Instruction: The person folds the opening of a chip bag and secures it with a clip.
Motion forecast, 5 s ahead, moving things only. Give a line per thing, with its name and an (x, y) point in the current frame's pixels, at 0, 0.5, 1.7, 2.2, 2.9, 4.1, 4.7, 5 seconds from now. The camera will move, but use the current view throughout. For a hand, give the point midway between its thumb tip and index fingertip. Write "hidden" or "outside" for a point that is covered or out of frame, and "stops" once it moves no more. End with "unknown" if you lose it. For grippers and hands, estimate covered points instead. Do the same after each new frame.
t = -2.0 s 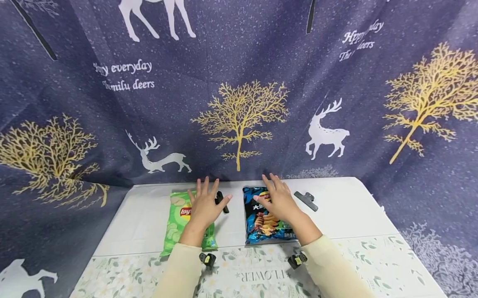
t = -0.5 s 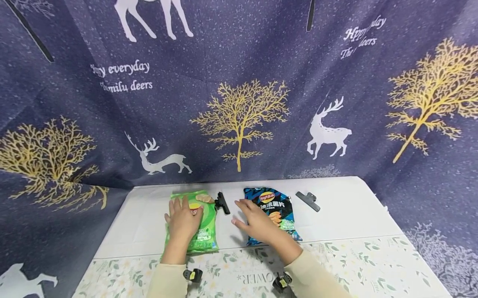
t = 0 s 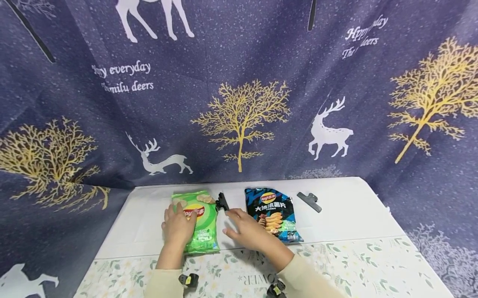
green Lay's chip bag: (193, 222) (193, 222) (193, 222) (194, 221) (197, 219) (210, 209) (213, 205) (213, 206)
left hand: (184, 208) (180, 211) (175, 209) (175, 205) (178, 202) (191, 198) stops
right hand: (223, 221) (214, 227) (210, 225) (218, 217) (220, 217) (227, 206) (233, 201) (233, 201)

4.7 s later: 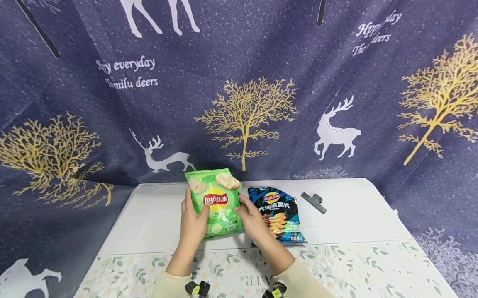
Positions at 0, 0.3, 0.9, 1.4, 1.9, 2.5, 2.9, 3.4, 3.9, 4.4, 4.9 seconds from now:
left hand: (195, 196) (194, 197) (192, 195) (192, 196) (186, 193) (195, 182) (204, 175) (213, 173) (217, 176) stops

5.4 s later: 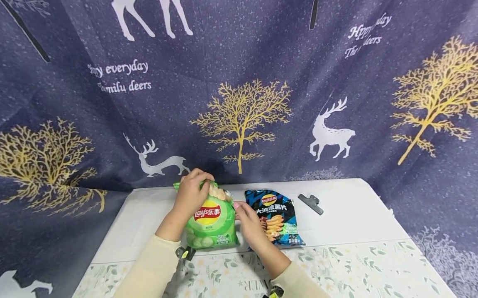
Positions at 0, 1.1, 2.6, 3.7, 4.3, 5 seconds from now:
green Lay's chip bag: (208, 216) (208, 216) (207, 218) (204, 219) (201, 222) (196, 226)
left hand: (211, 181) (210, 182) (209, 183) (205, 184) (198, 186) (188, 189)
right hand: (232, 204) (230, 209) (229, 213) (233, 207) (227, 208) (219, 212)

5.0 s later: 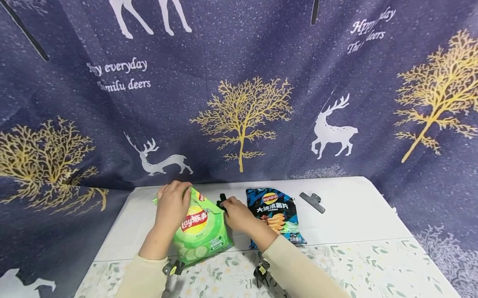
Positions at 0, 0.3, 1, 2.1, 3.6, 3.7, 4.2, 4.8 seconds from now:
green Lay's chip bag: (196, 225) (194, 227) (192, 229) (191, 230) (199, 227) (199, 227) (203, 226) (207, 225)
left hand: (189, 188) (185, 189) (179, 190) (179, 191) (193, 189) (194, 188) (198, 188) (205, 188)
right hand: (220, 210) (218, 208) (216, 210) (219, 206) (225, 201) (225, 200) (229, 193) (231, 193)

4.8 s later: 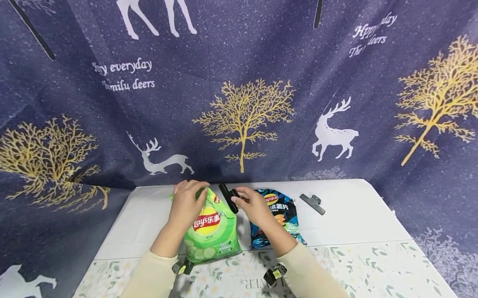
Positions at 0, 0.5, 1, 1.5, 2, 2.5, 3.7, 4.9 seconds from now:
left hand: (207, 187) (212, 186) (213, 186) (213, 187) (213, 186) (213, 187) (209, 182) (180, 186)

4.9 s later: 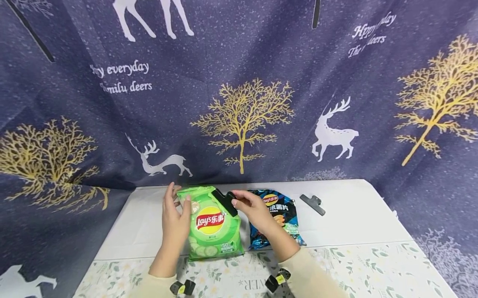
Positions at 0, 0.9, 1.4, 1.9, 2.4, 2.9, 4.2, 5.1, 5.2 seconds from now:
left hand: (178, 189) (189, 199) (188, 201) (190, 205) (194, 205) (191, 211) (193, 214) (188, 211) (188, 210)
right hand: (231, 198) (234, 198) (235, 201) (233, 206) (229, 212) (228, 217) (226, 224) (227, 219) (227, 218)

